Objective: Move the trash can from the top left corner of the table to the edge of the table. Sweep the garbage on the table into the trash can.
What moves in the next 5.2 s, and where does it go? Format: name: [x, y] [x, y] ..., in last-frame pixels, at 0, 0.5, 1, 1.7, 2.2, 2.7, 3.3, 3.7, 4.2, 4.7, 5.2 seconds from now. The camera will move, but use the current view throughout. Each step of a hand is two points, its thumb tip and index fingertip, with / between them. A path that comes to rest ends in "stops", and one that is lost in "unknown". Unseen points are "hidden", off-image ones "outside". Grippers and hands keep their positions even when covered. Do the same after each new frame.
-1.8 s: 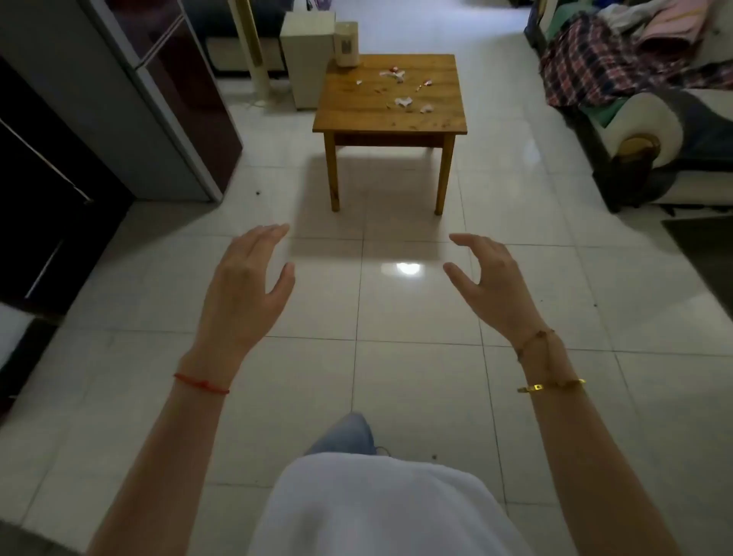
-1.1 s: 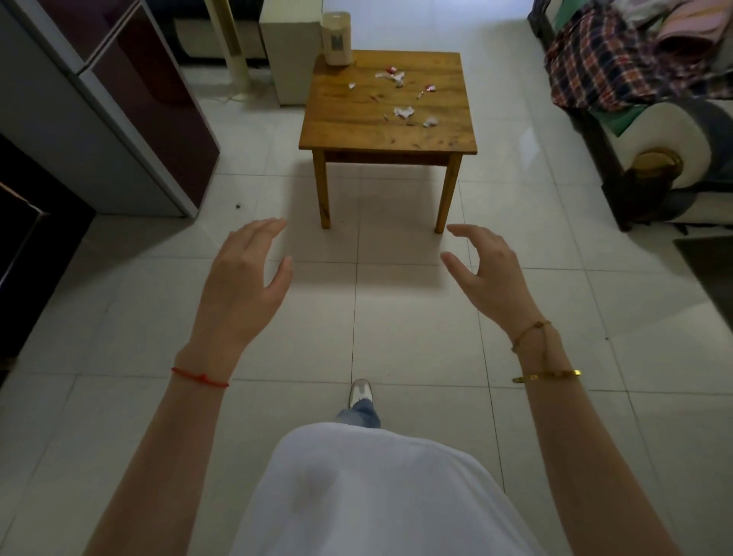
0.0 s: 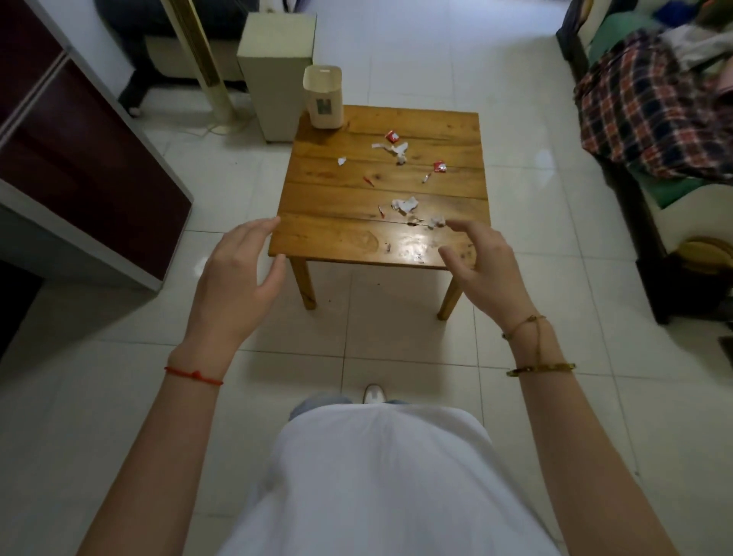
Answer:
small cream plastic trash can: [324, 96] [324, 96] [324, 96] [324, 96] [325, 94] [330, 98] [344, 144] [377, 216] [404, 289] [403, 302] [401, 297]
small white tissue wad: [436, 222] [436, 222] [436, 222] [436, 222] [436, 222] [436, 222] [436, 222] [436, 222] [436, 222] [436, 222] [418, 225]
left hand: [280, 254]/[275, 217] [301, 157]/[296, 131] [289, 72]/[288, 52] [305, 71]/[297, 62] [312, 87]/[302, 86] [309, 86]/[307, 83] [322, 132]/[317, 128] [358, 214]/[350, 209] [385, 291]/[380, 283] [388, 305]/[380, 298] [386, 299]/[379, 293]
right hand: [444, 249]/[447, 225] [417, 163]/[421, 147] [385, 86]/[391, 75] [374, 72]/[379, 65] [366, 97]/[370, 90] [365, 102]/[370, 95] [392, 147]/[397, 140] [425, 198]/[423, 186] [433, 220]/[433, 205] [417, 236]/[420, 222] [414, 242]/[417, 225]

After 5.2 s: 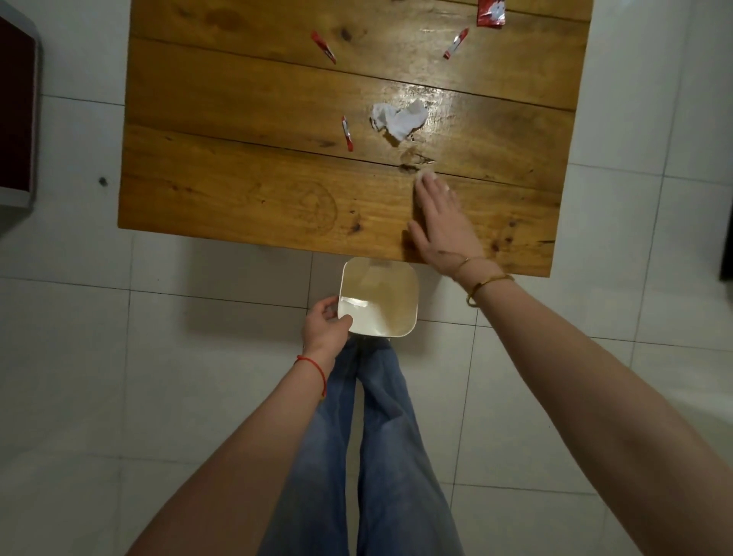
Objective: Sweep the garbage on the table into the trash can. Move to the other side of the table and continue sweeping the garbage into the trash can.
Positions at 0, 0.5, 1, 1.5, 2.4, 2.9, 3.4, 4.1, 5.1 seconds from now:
small cream plastic trash can: [378, 298] [354, 296] [356, 285] [343, 290] [349, 284] [345, 296] [371, 344] [544, 385] outside
crumpled white tissue: [399, 119] [399, 119] [396, 113] [353, 241] hidden hidden hidden hidden hidden
thin red wrapper strip: [346, 133] [346, 133] [346, 133] [346, 133] hidden hidden [382, 325] [528, 329] outside
left hand: [348, 323]/[339, 301] [337, 318]/[327, 298] [329, 304]/[316, 285] [328, 303]/[316, 286] [317, 286]/[310, 278] [323, 307]/[316, 299] [333, 364]/[321, 348] [471, 392]/[456, 347] outside
right hand: [411, 219]/[421, 177] [369, 290]/[359, 255] [383, 153]/[388, 115] [360, 287]/[350, 250] [341, 181]/[338, 146] [361, 311]/[348, 282] [420, 356]/[420, 314] [642, 476]/[678, 425] outside

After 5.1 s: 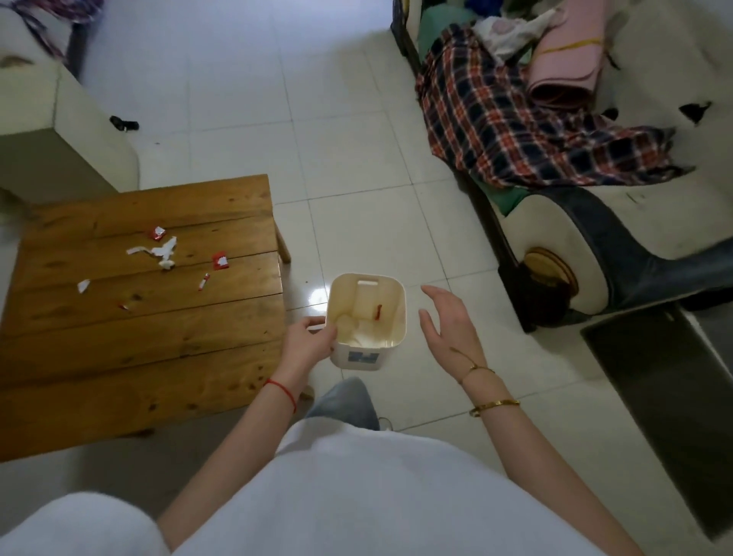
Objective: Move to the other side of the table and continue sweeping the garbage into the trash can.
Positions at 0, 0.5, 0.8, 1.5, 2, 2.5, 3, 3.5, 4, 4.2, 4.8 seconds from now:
small cream plastic trash can: [365, 319] [346, 216] [320, 188] [301, 203] [300, 235] [301, 252] [300, 259] [295, 256] [294, 253] [299, 257] [298, 227]
thin red wrapper strip: [378, 311] [355, 217] [326, 190] [299, 195] [294, 232] [295, 250] [290, 253] [285, 257] [284, 255] hidden hidden
square red and white wrapper: [220, 261] [220, 261] [220, 261] [220, 261] [220, 261] [215, 257] [273, 259] [293, 268] [288, 265] [291, 265] [294, 238]
thin red and white wrapper strip: [204, 280] [204, 280] [204, 280] [204, 280] [204, 280] [204, 280] [204, 280] [204, 280] [235, 276] hidden hidden
left hand: [336, 327]/[328, 320] [324, 224]/[309, 225] [298, 192]/[289, 199] [299, 215]/[292, 228] [305, 246]/[300, 255] [309, 263]/[304, 273] [304, 266]/[299, 277] [299, 269]/[295, 279] [298, 267]/[293, 275] [302, 264]/[296, 272] [306, 238]/[300, 251]
right hand: [424, 311]/[424, 288] [384, 193]/[379, 179] [341, 149]/[334, 139] [267, 157]/[255, 161] [235, 225]/[217, 230] [241, 250]/[219, 256] [289, 245]/[277, 255] [225, 259]/[201, 263] [250, 258]/[231, 268] [295, 247]/[278, 261] [294, 199]/[279, 201]

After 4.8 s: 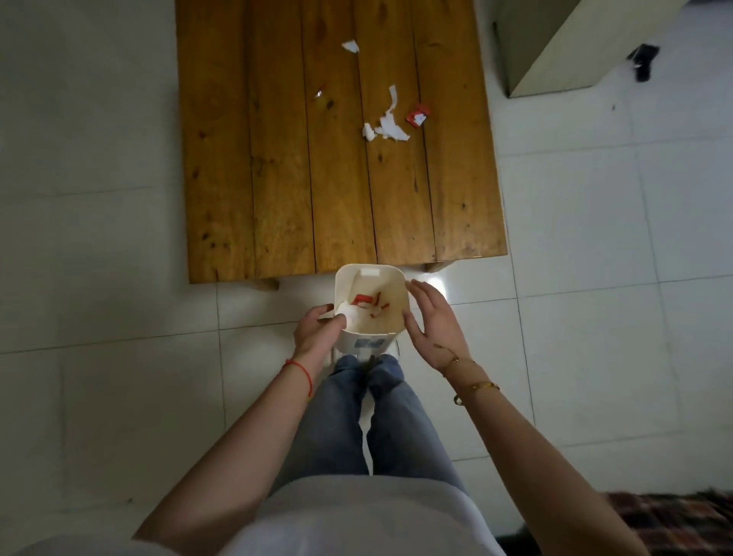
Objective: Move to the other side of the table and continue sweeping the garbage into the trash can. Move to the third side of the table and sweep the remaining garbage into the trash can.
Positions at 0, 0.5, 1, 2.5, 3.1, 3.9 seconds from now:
small cream plastic trash can: [370, 308] [432, 299] [613, 263] outside [609, 31] [517, 112]
square red and white wrapper: [362, 299] [423, 284] [593, 251] [651, 13] [588, 52] [504, 126]
left hand: [342, 321]/[336, 308] [395, 308]/[381, 279] [582, 262]/[558, 239] [672, 19]/[653, 16] [632, 51]/[603, 72] [535, 128]/[520, 138]
right hand: [404, 307]/[409, 283] [506, 325]/[514, 300] [717, 299]/[716, 273] outside outside [447, 100]/[422, 107]

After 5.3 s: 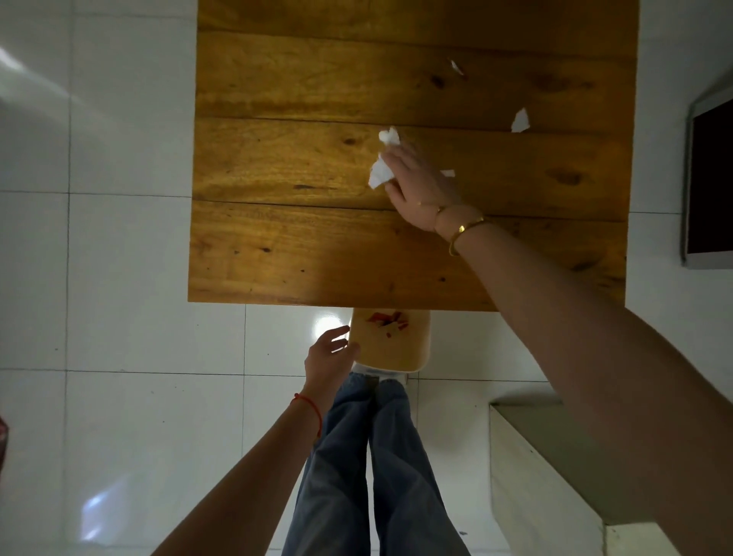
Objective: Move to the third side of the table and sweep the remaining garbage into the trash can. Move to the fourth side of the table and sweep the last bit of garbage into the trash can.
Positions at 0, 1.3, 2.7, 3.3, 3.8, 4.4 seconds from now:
small cream plastic trash can: [388, 342] [382, 345] [552, 485] outside outside outside
left hand: [358, 341]/[349, 329] [352, 350]/[344, 337] [476, 507]/[474, 461] outside outside outside
right hand: [392, 184]/[386, 152] [378, 237]/[373, 204] [633, 542]/[633, 478] outside outside outside

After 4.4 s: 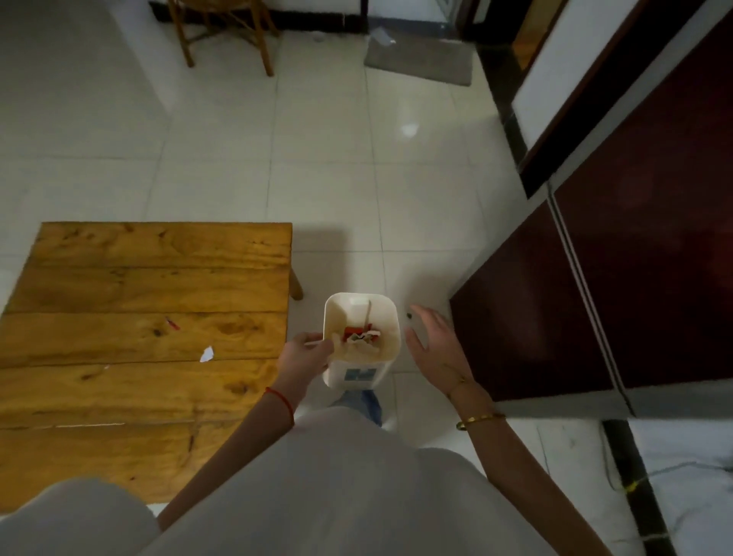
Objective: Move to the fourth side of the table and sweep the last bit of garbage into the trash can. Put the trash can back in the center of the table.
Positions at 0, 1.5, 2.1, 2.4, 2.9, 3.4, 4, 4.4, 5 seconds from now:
small cream plastic trash can: [361, 338] [313, 333] [309, 347] [311, 345] [304, 329] [304, 326] [312, 324] [297, 310] [190, 343]
small white paper scrap: [206, 354] [206, 354] [210, 357] [290, 351] hidden hidden hidden hidden hidden
left hand: [333, 344]/[326, 340] [314, 351]/[315, 363] [314, 363]/[314, 375] [311, 357]/[309, 367] [305, 346]/[305, 357] [304, 343]/[304, 355] [318, 338]/[317, 348] [305, 327]/[302, 340] [191, 364]/[183, 380]
right hand: [409, 326]/[411, 302] [238, 320]/[219, 324] [232, 348]/[210, 354] [303, 337]/[289, 350] [202, 316]/[179, 315] [206, 326]/[186, 330] [309, 313]/[294, 320] [303, 288]/[304, 291] [197, 313]/[191, 315]

